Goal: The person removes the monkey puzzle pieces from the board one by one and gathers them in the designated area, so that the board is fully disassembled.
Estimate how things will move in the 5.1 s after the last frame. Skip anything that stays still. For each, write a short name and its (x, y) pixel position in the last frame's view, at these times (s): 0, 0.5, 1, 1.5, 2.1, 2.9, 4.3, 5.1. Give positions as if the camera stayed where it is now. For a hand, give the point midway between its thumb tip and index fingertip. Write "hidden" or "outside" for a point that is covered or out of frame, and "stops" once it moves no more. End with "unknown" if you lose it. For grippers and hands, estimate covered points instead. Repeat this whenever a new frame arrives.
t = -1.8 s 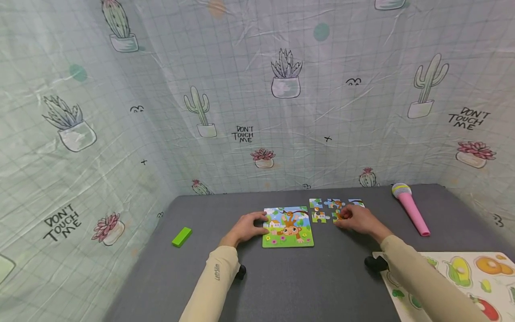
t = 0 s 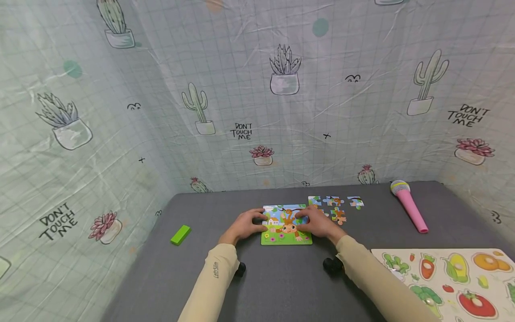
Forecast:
blue and orange edge puzzle piece: (300, 221) (300, 221) (299, 220) (301, 217) (315, 211) (358, 213) stops
right hand: (295, 224) (294, 223) (294, 225) (296, 221) (311, 212) (356, 213) (362, 217) (326, 212)

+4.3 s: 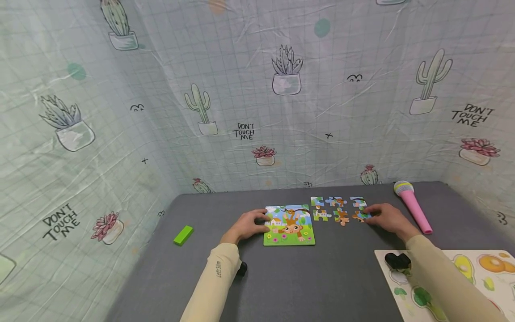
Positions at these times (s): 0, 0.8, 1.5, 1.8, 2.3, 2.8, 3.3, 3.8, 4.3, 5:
green flowered corner puzzle piece: (273, 237) (273, 237) (273, 237) (273, 237) (273, 237) (271, 237) (272, 234) (272, 234) (273, 233) (308, 217)
right hand: (365, 218) (329, 213) (274, 231) (273, 235) (271, 235) (271, 235) (272, 234) (272, 236) (272, 235) (305, 217)

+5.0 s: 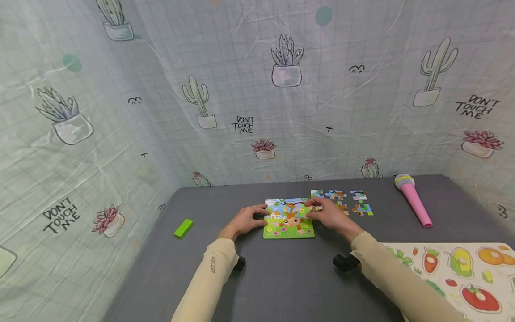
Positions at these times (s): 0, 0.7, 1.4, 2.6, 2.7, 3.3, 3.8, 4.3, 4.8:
green flowered corner puzzle piece: (307, 211) (328, 225) (323, 226) hidden hidden (324, 224) stops
right hand: (304, 211) (327, 225) (322, 226) (290, 221) (288, 224) (287, 231) (286, 232) (282, 231) (282, 230)

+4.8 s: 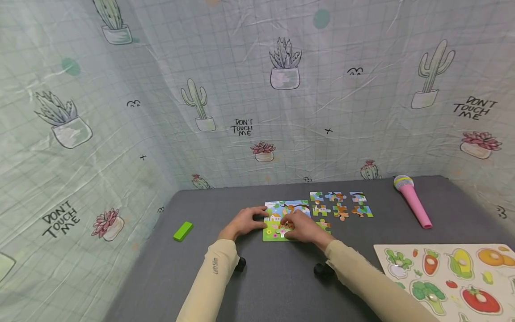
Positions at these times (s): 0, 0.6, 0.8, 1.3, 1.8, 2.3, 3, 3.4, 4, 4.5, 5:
green edge puzzle piece with pink flower: (286, 231) (286, 226) (292, 220) (306, 217) (341, 226) (343, 229) stops
right hand: (282, 232) (284, 223) (289, 217) (308, 216) (337, 225) (343, 227) (346, 232) (343, 231) (337, 225) (301, 220) (301, 227)

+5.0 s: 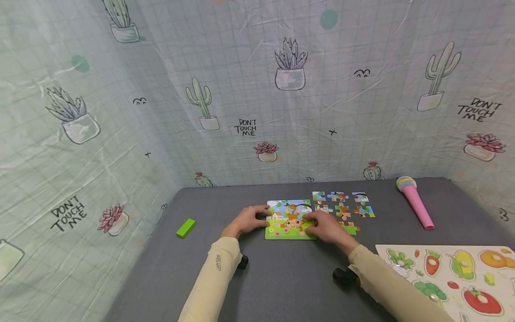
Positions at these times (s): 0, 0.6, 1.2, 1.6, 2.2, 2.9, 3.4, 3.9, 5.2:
green and orange corner puzzle piece: (306, 231) (305, 231) (305, 230) (303, 229) (303, 228) (304, 228) (319, 226) (358, 227) hidden
right hand: (304, 227) (301, 231) (300, 232) (297, 230) (298, 228) (299, 228) (315, 225) (355, 227) unknown

